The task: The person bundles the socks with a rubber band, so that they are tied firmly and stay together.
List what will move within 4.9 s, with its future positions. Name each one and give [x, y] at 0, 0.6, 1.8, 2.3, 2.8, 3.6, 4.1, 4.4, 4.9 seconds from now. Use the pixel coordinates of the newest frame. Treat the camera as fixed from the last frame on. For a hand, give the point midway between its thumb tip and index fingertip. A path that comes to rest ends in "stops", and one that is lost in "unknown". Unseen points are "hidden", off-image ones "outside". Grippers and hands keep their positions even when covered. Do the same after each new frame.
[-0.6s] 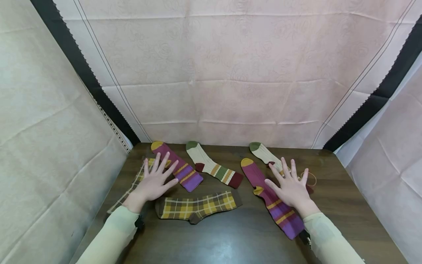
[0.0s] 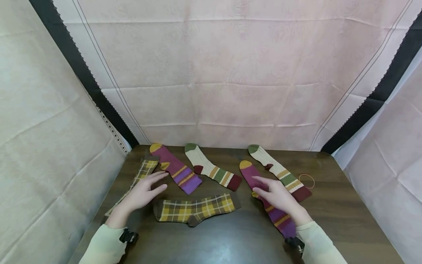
yellow and brown plaid sock: [196, 210] [196, 210] [195, 213] [201, 214] [211, 214] [211, 213] stops
left hand: [166, 180] [161, 194] [161, 201] [167, 197] [173, 196] stops
right hand: [251, 184] [235, 193] [231, 196] [237, 203] [246, 210] stops

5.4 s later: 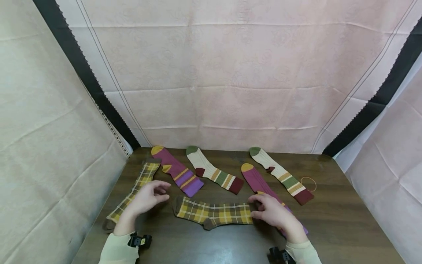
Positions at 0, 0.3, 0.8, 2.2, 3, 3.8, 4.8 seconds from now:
yellow and brown plaid sock: [134, 192] [134, 192] [134, 192] [139, 199] [140, 203] [140, 208] [144, 208]
left hand: [168, 191] [151, 185] [133, 189] [129, 201] [129, 207] [129, 212] [133, 211]
right hand: [248, 208] [245, 201] [231, 199] [175, 197] [157, 191] [151, 191] [152, 187]

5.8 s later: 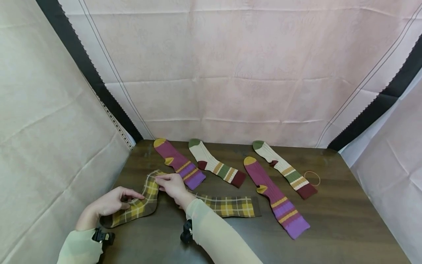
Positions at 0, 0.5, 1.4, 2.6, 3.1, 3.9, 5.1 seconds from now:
yellow and brown plaid sock: [146, 203] [148, 200] [164, 192] [172, 176] [190, 185] [213, 202] [216, 209]
left hand: [136, 203] [136, 200] [136, 199] [137, 167] [154, 168] [178, 184] [182, 192]
right hand: [154, 179] [158, 170] [189, 161] [208, 167] [228, 175] [250, 190] [251, 201]

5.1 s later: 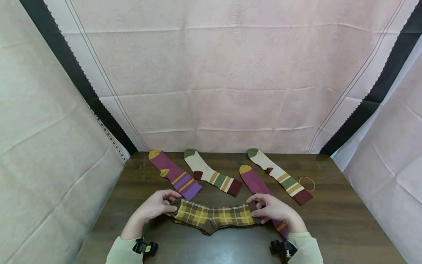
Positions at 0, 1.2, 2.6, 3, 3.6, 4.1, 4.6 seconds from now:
left hand: [178, 202] [177, 205] [174, 204] [173, 202] [172, 197] [173, 192] [173, 184]
right hand: [248, 208] [248, 211] [252, 210] [254, 209] [250, 203] [236, 201] [216, 198]

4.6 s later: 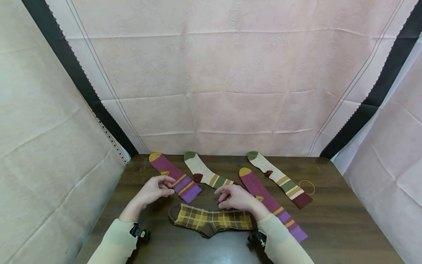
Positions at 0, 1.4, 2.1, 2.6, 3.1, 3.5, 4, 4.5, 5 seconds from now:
purple sock with yellow stripes: [175, 175] [175, 175] [175, 175] [176, 177] [173, 183] [170, 191] stops
left hand: [173, 186] [173, 170] [172, 175] [173, 176] [169, 181] [165, 186] [152, 183] [141, 175] [140, 176]
right hand: [216, 200] [199, 187] [196, 188] [194, 188] [196, 189] [196, 190] stops

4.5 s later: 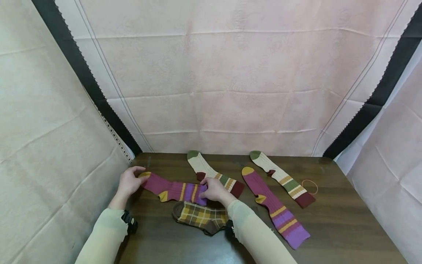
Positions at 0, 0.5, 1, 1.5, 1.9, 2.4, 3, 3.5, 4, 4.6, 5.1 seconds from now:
purple sock with yellow stripes: [171, 190] [171, 190] [171, 190] [172, 190] [172, 191] [172, 190] [172, 190] [175, 185] [183, 181] [196, 186] [204, 198]
left hand: [145, 173] [143, 175] [142, 177] [141, 178] [141, 179] [141, 180] [140, 177] [140, 173] [145, 167] [155, 173] [162, 181]
right hand: [198, 191] [198, 191] [198, 191] [199, 192] [198, 193] [198, 193] [199, 193] [202, 183] [211, 177] [230, 183] [241, 190]

